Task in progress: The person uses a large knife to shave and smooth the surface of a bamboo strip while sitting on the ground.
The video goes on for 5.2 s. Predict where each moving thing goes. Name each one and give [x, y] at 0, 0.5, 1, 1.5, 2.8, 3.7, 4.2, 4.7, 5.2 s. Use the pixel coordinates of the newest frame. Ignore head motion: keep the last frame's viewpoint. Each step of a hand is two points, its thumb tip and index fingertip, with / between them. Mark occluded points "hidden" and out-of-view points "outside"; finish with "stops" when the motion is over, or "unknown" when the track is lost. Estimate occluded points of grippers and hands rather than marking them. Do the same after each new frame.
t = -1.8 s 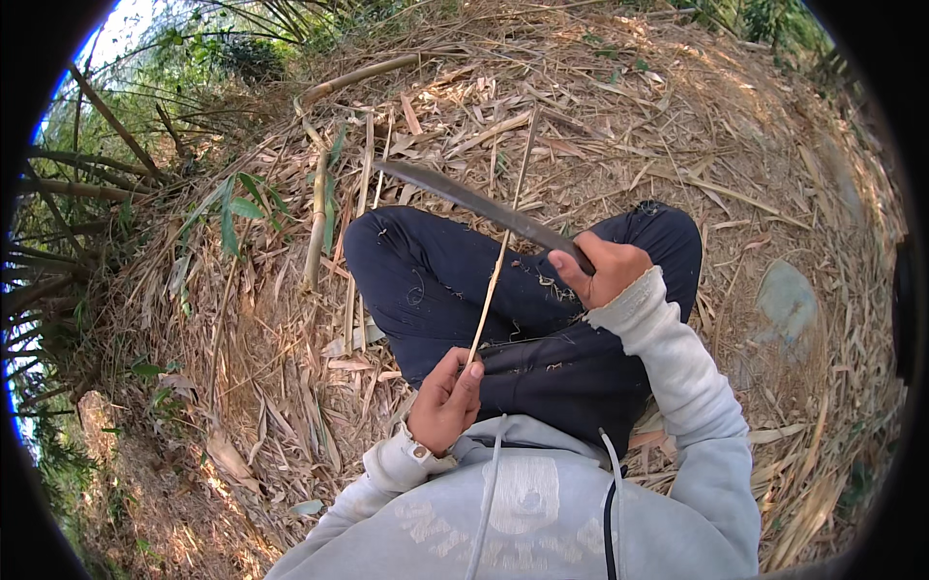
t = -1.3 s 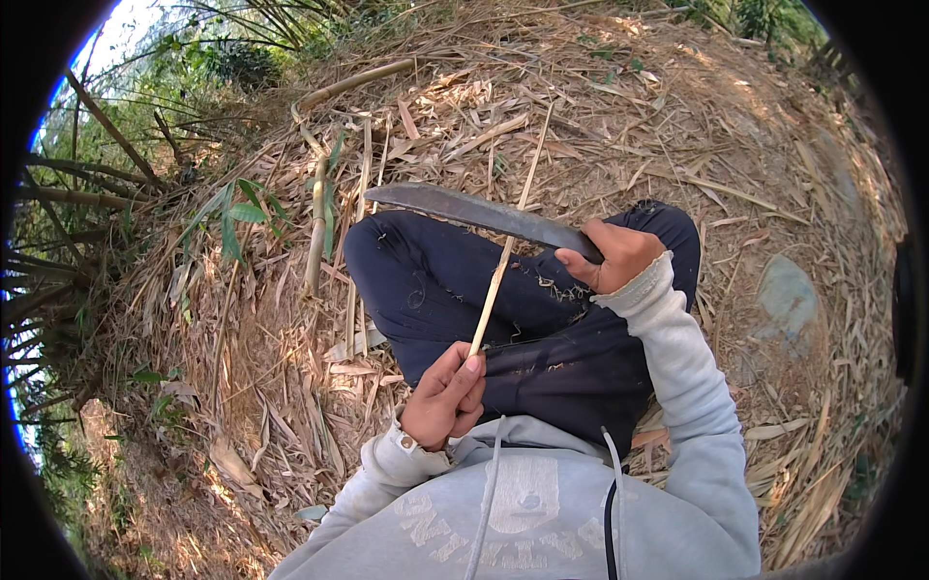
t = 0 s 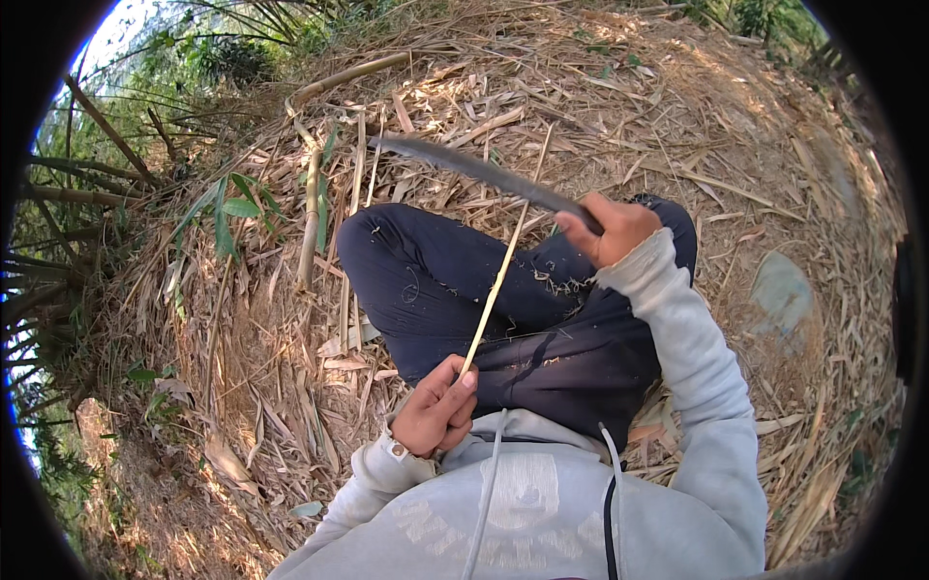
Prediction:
large knife: [508, 181] [583, 107] [472, 242] [451, 260] [619, 99] [525, 219] [559, 176] [551, 184] [551, 219]
thin bamboo strip: [505, 265] [494, 256] [483, 236] [509, 242] [541, 296] [511, 241] [514, 229] [511, 221] [511, 232]
left hand: [466, 375]/[471, 387] [454, 371]/[468, 386] [453, 293]/[478, 308] [472, 310]/[480, 335] [451, 402]/[453, 428] [467, 313]/[472, 337] [473, 308]/[475, 331] [462, 303]/[463, 321] [466, 310]/[469, 342]
right hand: [557, 220]/[594, 225] [615, 157]/[641, 186] [519, 288]/[554, 280] [510, 298]/[555, 279] [652, 164]/[656, 184] [587, 262]/[577, 288] [588, 262]/[598, 292] [606, 249]/[616, 284] [616, 265]/[617, 297]

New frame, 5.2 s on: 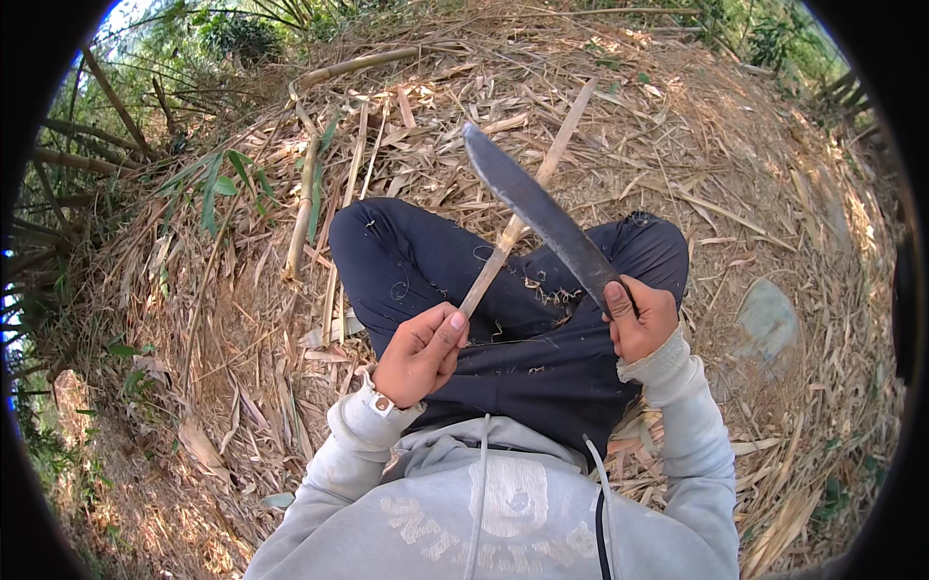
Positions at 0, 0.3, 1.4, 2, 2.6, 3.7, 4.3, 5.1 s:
large knife: [552, 223] [510, 261] [657, 147] [646, 142] [470, 274] [449, 304] [455, 312] [447, 350]
thin bamboo strip: [511, 232] [518, 227] [573, 262] [509, 233] [530, 218] [531, 237] [535, 245] [530, 238]
left hand: [458, 306]/[458, 339] [462, 300]/[462, 331] [460, 318]/[481, 304] [447, 320]/[462, 341] [490, 282]/[506, 295] [480, 290]/[503, 301] [482, 310]/[495, 314] [478, 300]/[485, 321]
right hand: [612, 275]/[608, 307] [578, 308]/[590, 318] [620, 177]/[613, 204] [632, 201]/[632, 182] [531, 325]/[539, 281] [511, 341]/[535, 307] [511, 346]/[541, 301] [502, 377]/[527, 316]

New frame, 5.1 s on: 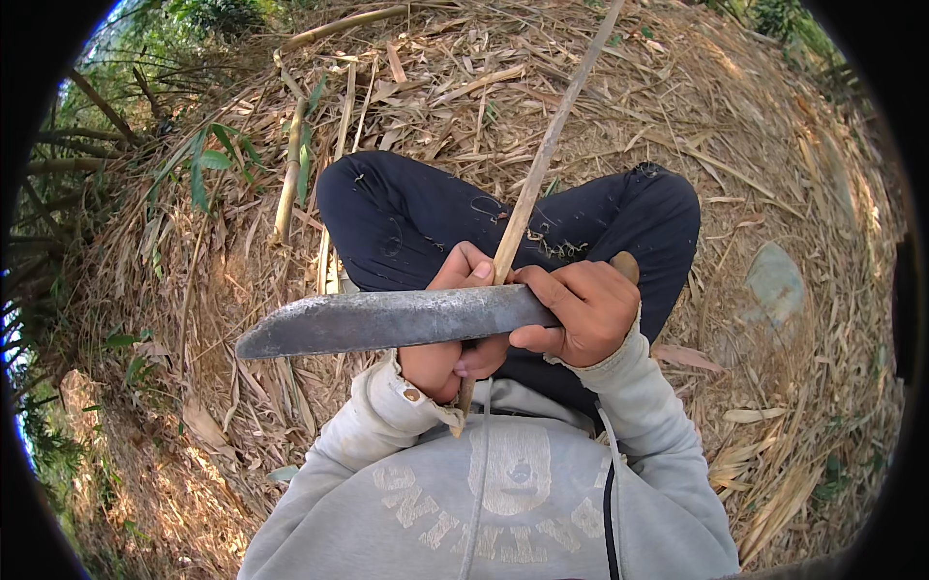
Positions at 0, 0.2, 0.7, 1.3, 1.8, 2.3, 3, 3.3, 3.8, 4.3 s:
large knife: [443, 315] [446, 315] [441, 312] [485, 294] [489, 293] [527, 208] [601, 121] [502, 251] [482, 241] [645, 107]
thin bamboo strip: [531, 188] [531, 188] [524, 194] [532, 192] [554, 193] [557, 192] [531, 205] [538, 211] [520, 198] [493, 200]
left hand: [476, 258]/[484, 281] [475, 262]/[490, 279] [465, 265]/[471, 291] [466, 285]/[478, 306] [469, 307]/[492, 326] [460, 315]/[463, 336] [434, 331]/[437, 351] [451, 313]/[459, 331] [438, 316]/[448, 336] [397, 337]/[406, 359]
right hand: [504, 343]/[530, 275] [506, 333]/[538, 273] [506, 340]/[535, 276] [553, 282]/[584, 231] [546, 311]/[575, 252] [606, 224]/[630, 202] [643, 179]/[656, 180] [560, 274]/[587, 232] [541, 264]/[581, 232] [662, 142]/[678, 150]

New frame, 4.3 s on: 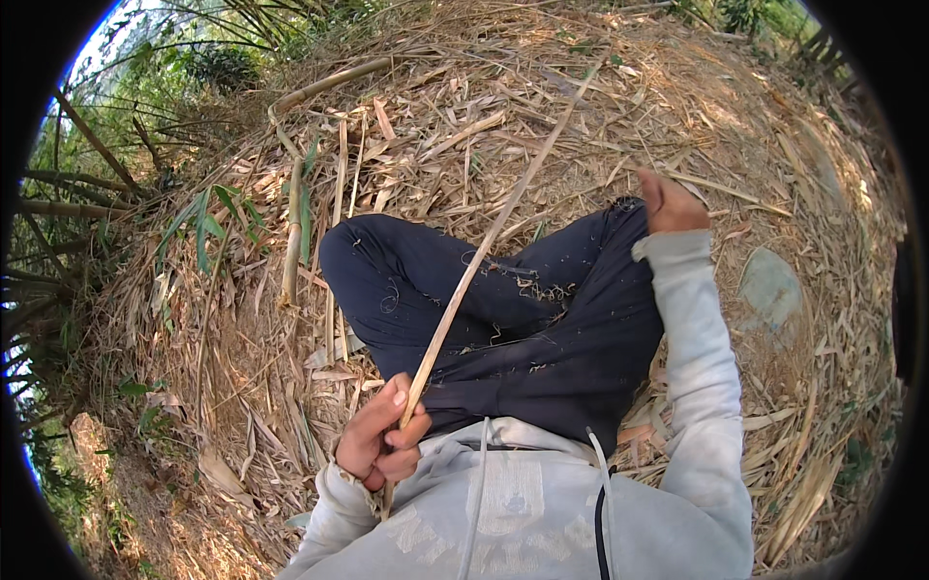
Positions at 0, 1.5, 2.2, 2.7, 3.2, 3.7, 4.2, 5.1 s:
large knife: [617, 145] [584, 197] [583, 201] [568, 198] [579, 198] [675, 163] [659, 166] [664, 153]
thin bamboo strip: [479, 258] [329, 201] [342, 199] [341, 184] stops
wide bamboo strip: [718, 187] [718, 187] [718, 187] [718, 187] [718, 187] [718, 187] [725, 201] outside
left hand: [401, 388]/[411, 407] [349, 292]/[336, 289] [346, 277]/[333, 272] [349, 291]/[335, 288] [371, 263]/[346, 245] [628, 181]/[626, 174] [655, 184]/[657, 179] [554, 89]/[549, 87]
right hand: [636, 177]/[653, 181] [606, 222]/[634, 226] [604, 222]/[633, 228] [593, 222]/[624, 227] [588, 218]/[623, 228] [679, 204]/[684, 219] [670, 201]/[675, 211] [664, 191]/[674, 209]

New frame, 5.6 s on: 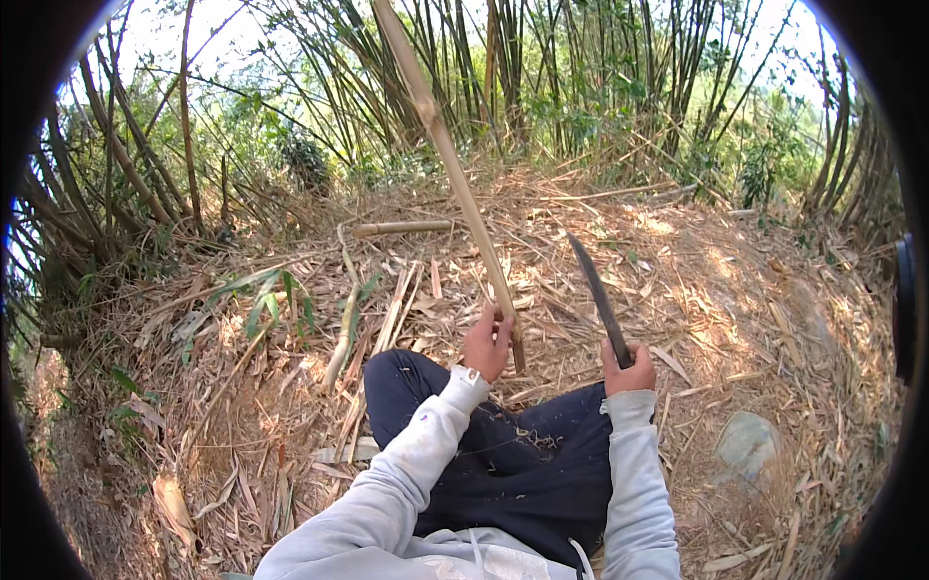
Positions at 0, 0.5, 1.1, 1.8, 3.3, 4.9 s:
large knife: [602, 307] [589, 281] [612, 311] [573, 307] [560, 143] [616, 176]
wide bamboo strip: [453, 167] [558, 210] [528, 247] [493, 272] [526, 259] [571, 250]
left hand: [512, 319]/[507, 311] [530, 379]/[527, 368] [523, 402]/[537, 384] [499, 233]/[496, 214] [537, 251]/[524, 246] [630, 84]/[599, 98]
right hand: [604, 342]/[623, 354] [532, 319]/[542, 319] [538, 334]/[559, 347] [541, 350]/[540, 353] [614, 270]/[618, 228] [662, 218]/[673, 237]

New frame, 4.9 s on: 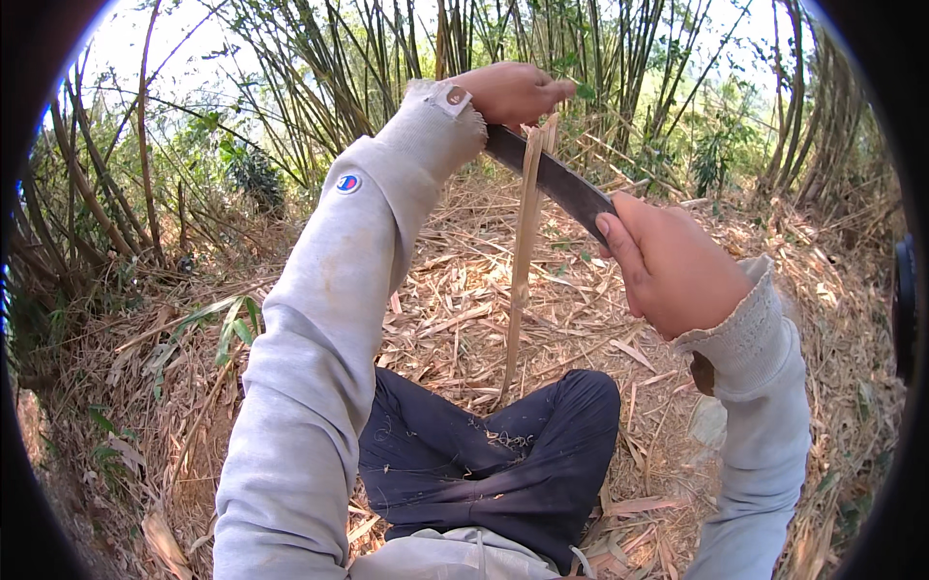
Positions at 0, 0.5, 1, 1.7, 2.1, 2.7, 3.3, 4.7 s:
large knife: [559, 184] [548, 241] [524, 255] [494, 273] [506, 258] [540, 225] [558, 277] [631, 312]
wide bamboo strip: [523, 254] [521, 270] [502, 292] [480, 291] [494, 275] [530, 246] [542, 268] [608, 285]
left hand: [573, 92]/[543, 106] [536, 152]/[530, 161] [510, 179]/[504, 188] [509, 183]/[489, 193] [502, 194]/[494, 206] [399, 188]/[410, 184] [554, 218]/[541, 208] [551, 299]/[537, 278]
right hand: [605, 221]/[618, 236] [581, 251]/[597, 262] [544, 275]/[565, 285] [525, 293]/[542, 299] [532, 279]/[547, 286] [564, 260]/[579, 274] [582, 317]/[598, 322] [655, 402]/[664, 395]

